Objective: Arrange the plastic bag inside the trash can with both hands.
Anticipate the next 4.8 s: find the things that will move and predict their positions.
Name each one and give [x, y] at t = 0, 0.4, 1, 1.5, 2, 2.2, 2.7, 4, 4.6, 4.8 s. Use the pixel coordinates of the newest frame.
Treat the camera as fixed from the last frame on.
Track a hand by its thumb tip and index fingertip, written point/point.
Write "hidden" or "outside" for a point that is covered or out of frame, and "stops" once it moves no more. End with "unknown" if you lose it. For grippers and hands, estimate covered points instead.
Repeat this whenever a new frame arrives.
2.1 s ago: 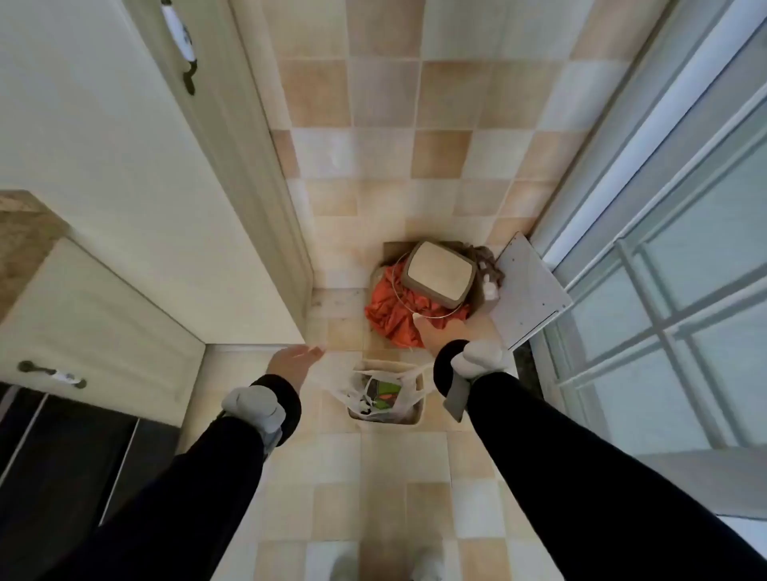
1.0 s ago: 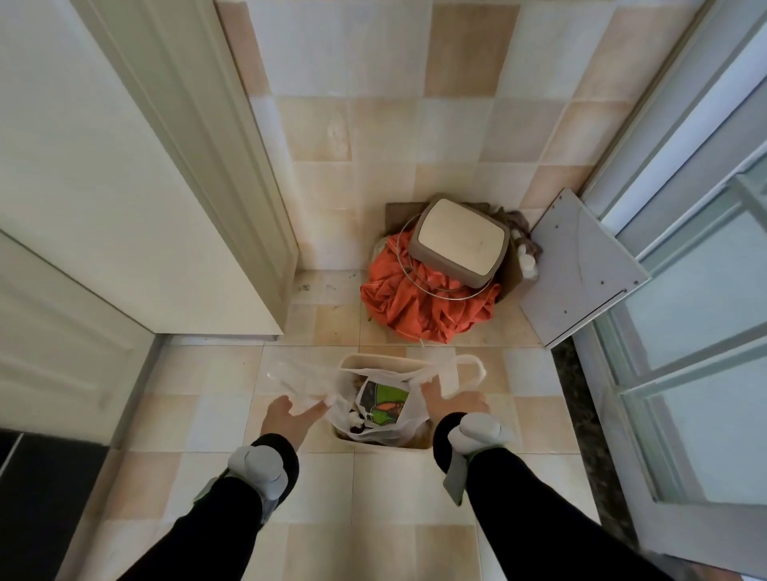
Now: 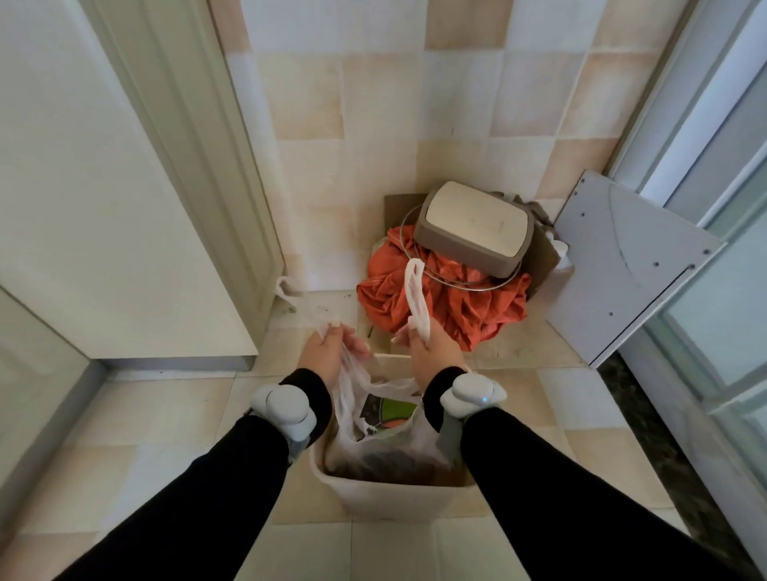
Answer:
white plastic trash bag: [383, 425] [381, 431] [378, 432] [390, 446] [395, 451] [394, 449] [393, 450] [418, 449] [400, 448] [399, 450]
left hand: [335, 324]/[353, 337] [342, 317]/[355, 337] [348, 278]/[356, 304] [408, 280]/[419, 308] [420, 258]/[419, 297] [381, 306]/[367, 343] [387, 332]/[350, 371] [405, 402]/[398, 443] [390, 339]/[401, 375] [391, 352]/[386, 394]
right hand: [412, 325]/[404, 333] [405, 313]/[398, 344] [390, 337]/[383, 352] [382, 358]/[377, 374] [387, 344]/[394, 373] [390, 344]/[399, 375] [391, 342]/[396, 373] [418, 341]/[399, 373] [414, 336]/[408, 376] [412, 336]/[404, 379]

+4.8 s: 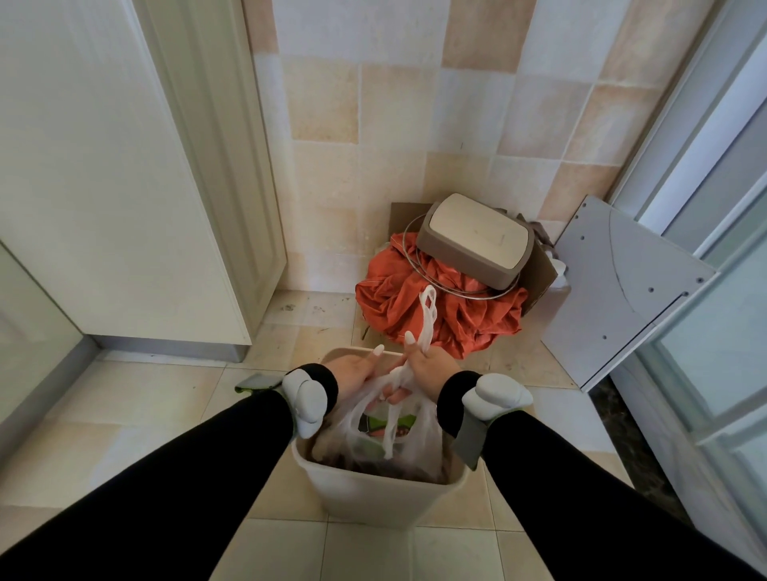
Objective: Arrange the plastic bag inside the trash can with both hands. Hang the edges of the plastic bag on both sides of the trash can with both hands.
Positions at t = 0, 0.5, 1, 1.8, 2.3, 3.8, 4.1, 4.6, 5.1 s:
left hand: [383, 345]/[374, 388] [371, 337]/[385, 375] [373, 322]/[386, 346] [328, 322]/[339, 337] [296, 323]/[308, 342] [263, 351]/[272, 356] [261, 355]/[270, 358] [267, 350]/[278, 365] [276, 339]/[289, 365]
right hand: [405, 331]/[394, 373] [400, 325]/[388, 362] [410, 320]/[399, 346] [437, 374]/[435, 379] [465, 384]/[463, 392] [503, 410]/[488, 413] [505, 408]/[492, 417] [507, 406]/[493, 417] [503, 383]/[492, 390]

